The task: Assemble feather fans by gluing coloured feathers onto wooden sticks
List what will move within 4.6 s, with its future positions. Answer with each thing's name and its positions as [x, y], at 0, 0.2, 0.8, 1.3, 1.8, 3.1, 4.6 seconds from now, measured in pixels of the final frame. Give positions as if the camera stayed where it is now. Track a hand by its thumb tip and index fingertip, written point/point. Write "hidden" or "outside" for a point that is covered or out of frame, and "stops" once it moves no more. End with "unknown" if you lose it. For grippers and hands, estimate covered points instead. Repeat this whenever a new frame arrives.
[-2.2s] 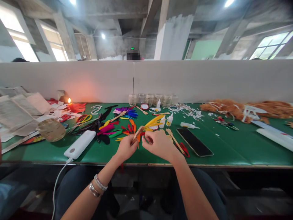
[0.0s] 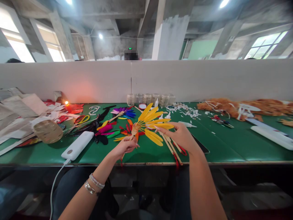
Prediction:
right hand: [159, 128]/[156, 127] [159, 126]/[155, 126] [152, 132]/[149, 136] [153, 131]/[148, 128] [152, 130]/[148, 129] [141, 127]/[136, 133] [138, 131]/[136, 129]

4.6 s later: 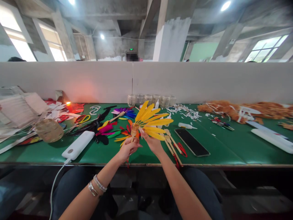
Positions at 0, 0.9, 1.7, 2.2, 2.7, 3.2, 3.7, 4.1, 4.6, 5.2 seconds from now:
yellow feather fan on wooden stick: [142, 123] [117, 114] [121, 115] [123, 115] [122, 115] [122, 115] [121, 115] [121, 114] [119, 113] [118, 112]
bunch of loose yellow feathers: [121, 140] [121, 140] [121, 140] [127, 141] [128, 135] stops
orange feather: hidden hidden hidden [139, 159] [141, 157] [136, 153] [146, 129] [149, 128] [149, 129] [147, 130]
red feather: hidden [144, 134] [144, 134] [155, 145] [152, 145] [149, 144] [144, 143] stops
bunch of orange and red feathers: [128, 129] [128, 129] [128, 129] [141, 132] [137, 130] stops
left hand: [140, 144]/[132, 145] [121, 127]/[116, 131] [124, 129]/[119, 133] [127, 130]/[120, 133] [127, 130]/[120, 133] [127, 130]/[119, 133] [126, 130]/[119, 133] [125, 129]/[118, 132] stops
right hand: [139, 131]/[137, 130] [133, 138]/[134, 138] [127, 144]/[123, 137] [131, 139]/[130, 141] [133, 141]/[131, 134] [135, 156]/[137, 155] [144, 130]/[144, 122] [138, 136]/[135, 134] [147, 131]/[150, 136] [149, 125]/[148, 123]

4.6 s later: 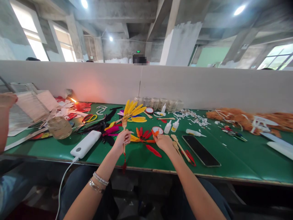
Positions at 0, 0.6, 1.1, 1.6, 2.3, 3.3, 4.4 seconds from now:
yellow feather fan on wooden stick: [128, 116] [127, 115] [128, 116] [122, 115] [121, 116] [130, 121] [130, 124]
bunch of loose yellow feathers: [135, 139] [135, 139] [135, 142] [144, 127] [135, 141] [141, 147] [140, 146]
left hand: [132, 132]/[125, 135] [132, 132]/[124, 135] [133, 133]/[126, 135] [133, 130]/[125, 134] [128, 130]/[125, 131] [134, 137]/[133, 138] [134, 138]/[134, 138]
right hand: [154, 136]/[157, 141] [156, 130]/[155, 128] [137, 144]/[137, 139] [141, 131]/[141, 130] [135, 142]/[136, 137] [141, 138]/[142, 141] [142, 148]/[149, 152]

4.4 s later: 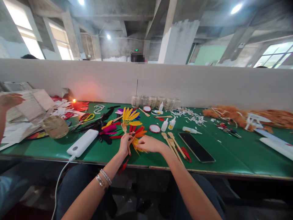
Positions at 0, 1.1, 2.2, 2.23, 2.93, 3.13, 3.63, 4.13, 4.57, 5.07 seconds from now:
yellow feather fan on wooden stick: [127, 122] [121, 117] [116, 115] [116, 115] [115, 115] [117, 116] [119, 117] [126, 116] [129, 116] [133, 117]
single yellow feather: hidden [157, 127] [143, 135] [143, 135] [136, 133] [137, 133] [144, 130] [149, 128] stops
left hand: [131, 136]/[130, 136] [129, 127]/[123, 132] [127, 127]/[119, 130] [126, 127]/[119, 130] [126, 127]/[121, 129] [127, 127]/[122, 129] [130, 127]/[125, 129] [137, 132]/[128, 133] [138, 132]/[130, 135] [141, 134]/[132, 137]
right hand: [139, 146]/[146, 149] [157, 130]/[163, 136] [145, 136]/[153, 142] [145, 136]/[153, 143] [144, 137]/[150, 143] [143, 135]/[145, 136] [137, 128]/[139, 136] [141, 127]/[147, 136] [142, 128]/[148, 136] [143, 128]/[149, 136]

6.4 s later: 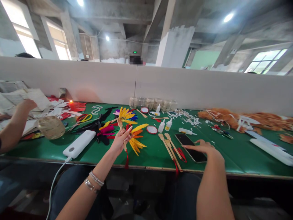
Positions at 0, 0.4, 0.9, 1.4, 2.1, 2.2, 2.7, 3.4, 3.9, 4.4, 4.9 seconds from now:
yellow feather fan on wooden stick: [122, 119] [121, 117] [122, 117] [126, 120] [129, 122] [129, 122] [126, 119] [123, 120] [125, 119] [123, 119] [130, 122]
single yellow feather: [139, 128] [137, 123] [136, 122] [142, 128] [150, 132] [149, 132] [149, 131] [148, 132] [152, 130] [154, 132] [151, 135]
left hand: [130, 129]/[123, 133] [130, 130]/[121, 134] [132, 131]/[123, 134] [137, 135]/[127, 136] [139, 137]/[129, 137] [139, 137]/[129, 137] [137, 136]/[127, 135] [135, 133]/[125, 134] [136, 134]/[126, 134] [133, 130]/[124, 134] [138, 136]/[128, 137]

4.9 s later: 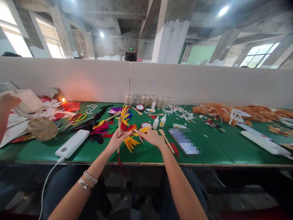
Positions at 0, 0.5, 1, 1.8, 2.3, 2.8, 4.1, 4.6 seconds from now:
single yellow feather: [143, 131] [136, 129] [132, 125] [134, 127] [134, 128] [137, 132] stops
right hand: [136, 131]/[143, 139] [141, 130]/[143, 139] [194, 143]/[199, 145] [195, 141]/[197, 145] [184, 133]/[187, 135] [177, 128]/[182, 133] unknown

